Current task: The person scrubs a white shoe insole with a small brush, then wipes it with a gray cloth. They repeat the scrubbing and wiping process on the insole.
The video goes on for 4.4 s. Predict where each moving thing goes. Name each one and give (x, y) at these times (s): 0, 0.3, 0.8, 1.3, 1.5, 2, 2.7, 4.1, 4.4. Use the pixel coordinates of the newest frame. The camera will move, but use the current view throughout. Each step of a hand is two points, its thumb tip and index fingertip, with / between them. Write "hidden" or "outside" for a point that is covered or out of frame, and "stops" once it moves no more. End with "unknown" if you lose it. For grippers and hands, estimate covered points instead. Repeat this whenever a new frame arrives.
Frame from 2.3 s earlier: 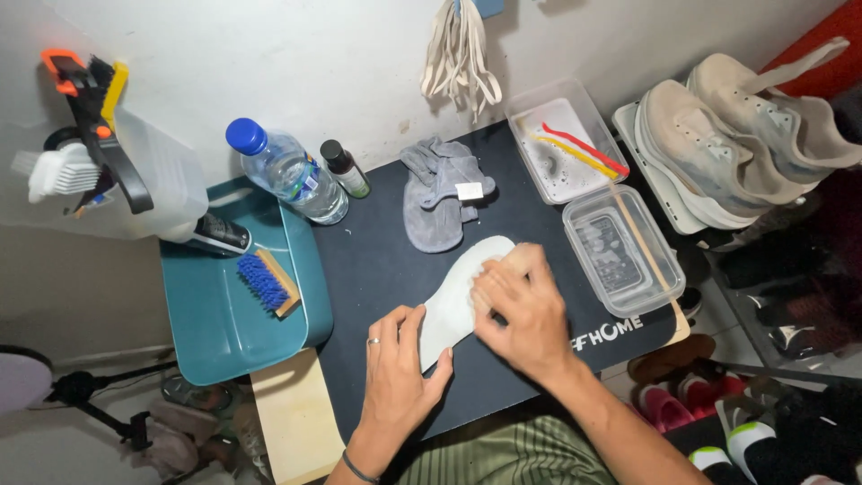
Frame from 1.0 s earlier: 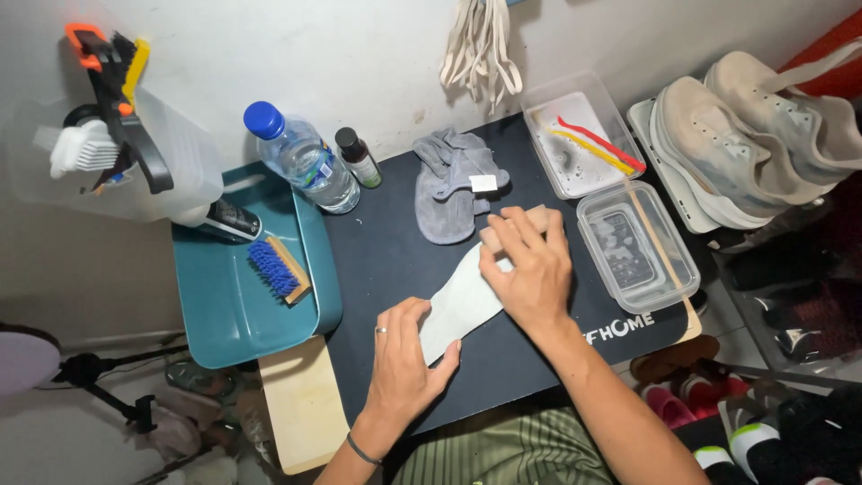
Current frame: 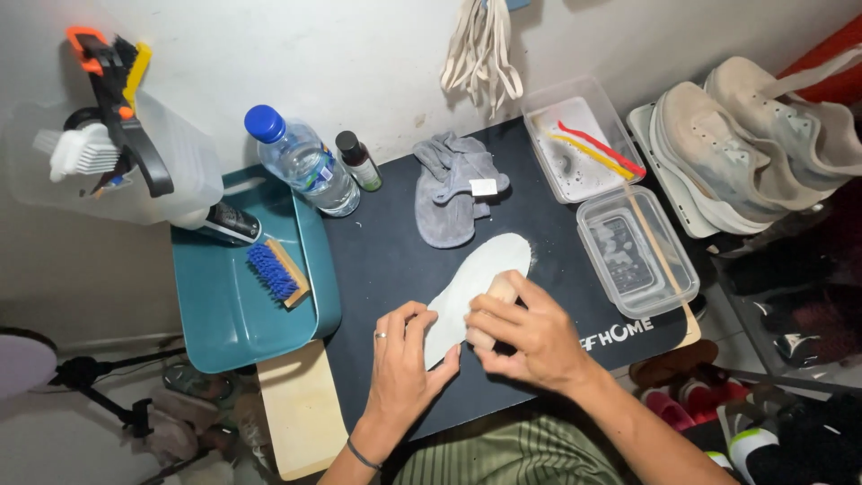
wooden brush with yellow bristles: (496, 299) (487, 290) (449, 285) (490, 257) (519, 253) (511, 280) (475, 263) (494, 289) (494, 303)
left hand: (454, 345)/(433, 319) (455, 346)/(429, 315) (441, 350)/(415, 305) (449, 349)/(411, 299) (446, 348)/(430, 307) (452, 345)/(431, 310) (453, 345)/(421, 305) stops
right hand: (479, 330)/(470, 321) (470, 306)/(464, 315) (423, 309)/(424, 304) (464, 273)/(451, 275) (492, 271)/(487, 258) (495, 305)/(484, 300) (448, 279)/(444, 281) (469, 321)/(467, 317) (470, 333)/(470, 328)

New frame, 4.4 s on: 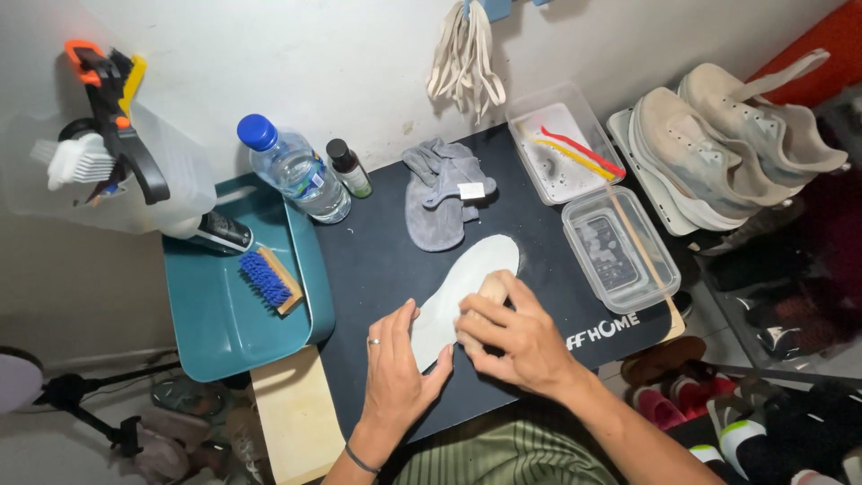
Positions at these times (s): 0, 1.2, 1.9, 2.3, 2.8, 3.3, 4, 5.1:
wooden brush with yellow bristles: (486, 302) (478, 265) (492, 258) (496, 291) (477, 286) (483, 245) (476, 267) (489, 279)
right hand: (464, 332)/(463, 326) (458, 298)/(446, 284) (461, 276)/(459, 268) (475, 328)/(473, 319) (456, 317)/(451, 312) (452, 264)/(450, 255) (456, 298)/(448, 286) (466, 306)/(462, 297)

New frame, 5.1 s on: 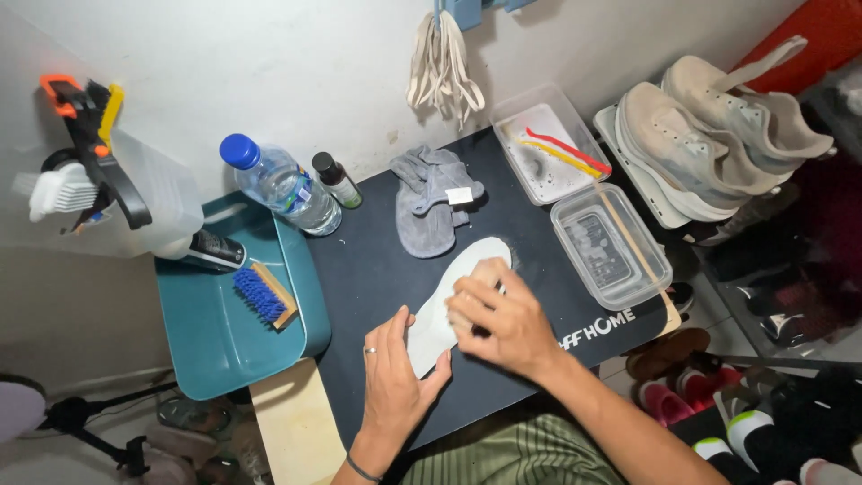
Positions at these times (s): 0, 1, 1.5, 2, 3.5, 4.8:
wooden brush with yellow bristles: (480, 284) (516, 240) (566, 148) (529, 148) (573, 102) (560, 110)
left hand: (443, 351)/(405, 311) (446, 336)/(407, 290) (455, 227)/(433, 196) (472, 222)/(450, 170) (530, 191)/(524, 194) (451, 166)/(440, 159)
right hand: (458, 313)/(454, 304) (520, 246)/(513, 216) (566, 148)/(581, 126) (526, 166)/(545, 155) (566, 112)/(600, 92) (551, 133)/(583, 111)

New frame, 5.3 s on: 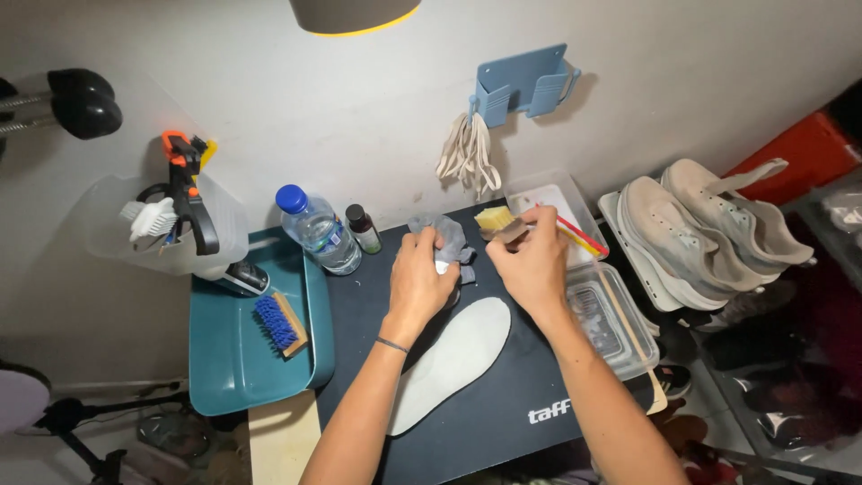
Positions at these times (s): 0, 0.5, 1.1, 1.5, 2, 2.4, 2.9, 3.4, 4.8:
wooden brush with yellow bristles: (502, 226) (475, 229) stops
gray cloth: (442, 238) (411, 272) (435, 325) (428, 362) (454, 316) (480, 314) (475, 326) (474, 301) (471, 327)
left hand: (453, 268)/(439, 249) (421, 283)/(405, 278) (461, 344)/(462, 322) (427, 398)/(409, 348) (440, 391)/(419, 351) (440, 389)/(419, 352) (435, 395)/(422, 354) (435, 399)/(399, 345) (436, 400)/(401, 346)
right hand: (500, 242)/(524, 221) (472, 257)/(498, 245) (461, 300)/(450, 270) (421, 392)/(428, 360) (453, 331)/(460, 335) (486, 322)/(494, 302) (467, 338)/(467, 328) (473, 311)/(471, 300) (466, 338)/(464, 322)

